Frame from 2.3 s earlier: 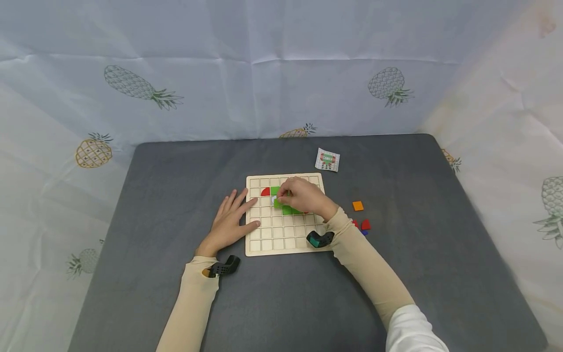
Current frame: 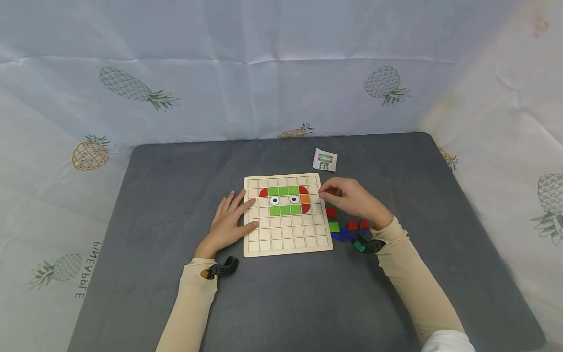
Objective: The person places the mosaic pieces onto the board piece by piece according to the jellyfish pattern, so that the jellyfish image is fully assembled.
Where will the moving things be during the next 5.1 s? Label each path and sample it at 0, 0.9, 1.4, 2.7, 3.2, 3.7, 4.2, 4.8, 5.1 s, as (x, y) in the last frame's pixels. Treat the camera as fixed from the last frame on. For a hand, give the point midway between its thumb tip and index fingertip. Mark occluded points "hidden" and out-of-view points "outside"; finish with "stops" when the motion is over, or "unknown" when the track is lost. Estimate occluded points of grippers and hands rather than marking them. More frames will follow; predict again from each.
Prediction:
orange square tile: hidden hidden (355, 206) (313, 187) (291, 181) (270, 185) (264, 196) (264, 201) (264, 202)
right hand: (320, 197) (339, 205) (357, 203) (313, 188) (288, 184) (267, 188) (260, 199) (260, 203) (260, 204)

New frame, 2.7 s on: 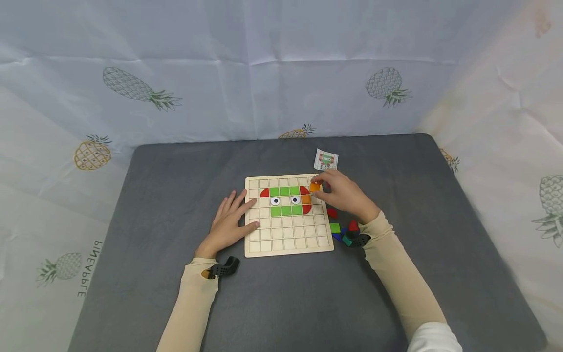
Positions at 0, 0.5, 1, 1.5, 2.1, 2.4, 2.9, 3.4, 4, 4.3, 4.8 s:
orange square tile: (314, 188) (292, 181) (271, 185) (265, 196) (265, 201) stops
right hand: (314, 189) (290, 184) (268, 189) (261, 199) (261, 204) (261, 204) (266, 201) (291, 196) (320, 200) (330, 205) (332, 214)

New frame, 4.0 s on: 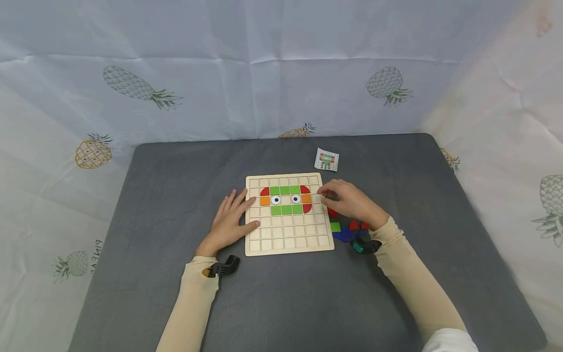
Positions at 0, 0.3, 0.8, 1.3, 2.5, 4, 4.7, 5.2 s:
red quarter-circle tile: (333, 212) (333, 212) (332, 211) (334, 209) (276, 196) (267, 207) stops
right hand: (320, 199) (330, 205) (332, 213) (333, 212) (274, 201) (261, 212) stops

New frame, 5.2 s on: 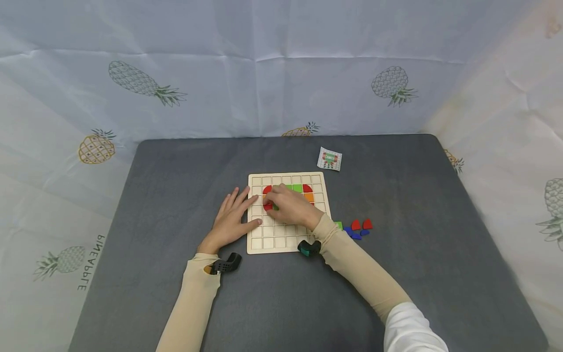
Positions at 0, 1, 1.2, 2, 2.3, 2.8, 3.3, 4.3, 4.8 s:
green square tile: (339, 225) (339, 225) (339, 225) (339, 225) (339, 225) (336, 226) (337, 226) (322, 205) (302, 207)
right hand: (265, 211) (273, 208) (278, 203) (318, 203) (329, 210) (336, 225) (337, 229) (325, 207) (300, 208)

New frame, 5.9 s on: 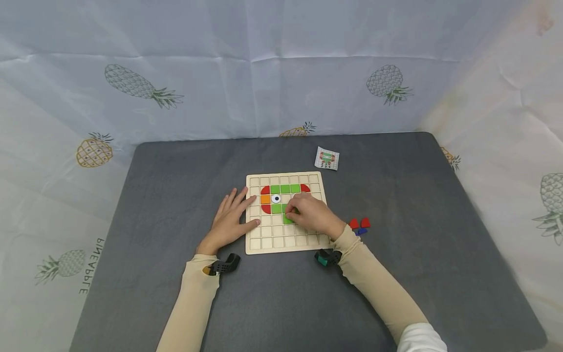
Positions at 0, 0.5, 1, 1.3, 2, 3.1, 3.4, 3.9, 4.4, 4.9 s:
red mosaic tile: (366, 223) (366, 223) (366, 223) (366, 223) (366, 223) (366, 223) (366, 223) (366, 223) (365, 223) (371, 212)
right hand: (286, 218) (290, 216) (321, 199) (333, 200) (354, 208) (373, 215) (374, 216) (371, 221) (368, 225) (370, 214)

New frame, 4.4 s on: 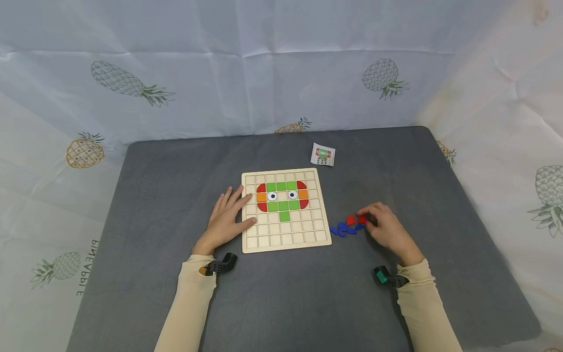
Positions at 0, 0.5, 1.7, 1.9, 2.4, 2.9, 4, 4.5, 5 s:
red mosaic tile: (362, 219) (368, 208) (315, 199) (312, 199) (302, 207) (297, 210) (262, 197) (261, 197) (268, 203)
right hand: (365, 221) (367, 210) (315, 201) (310, 202) (300, 209) (295, 211) (260, 199) (260, 199) (266, 205)

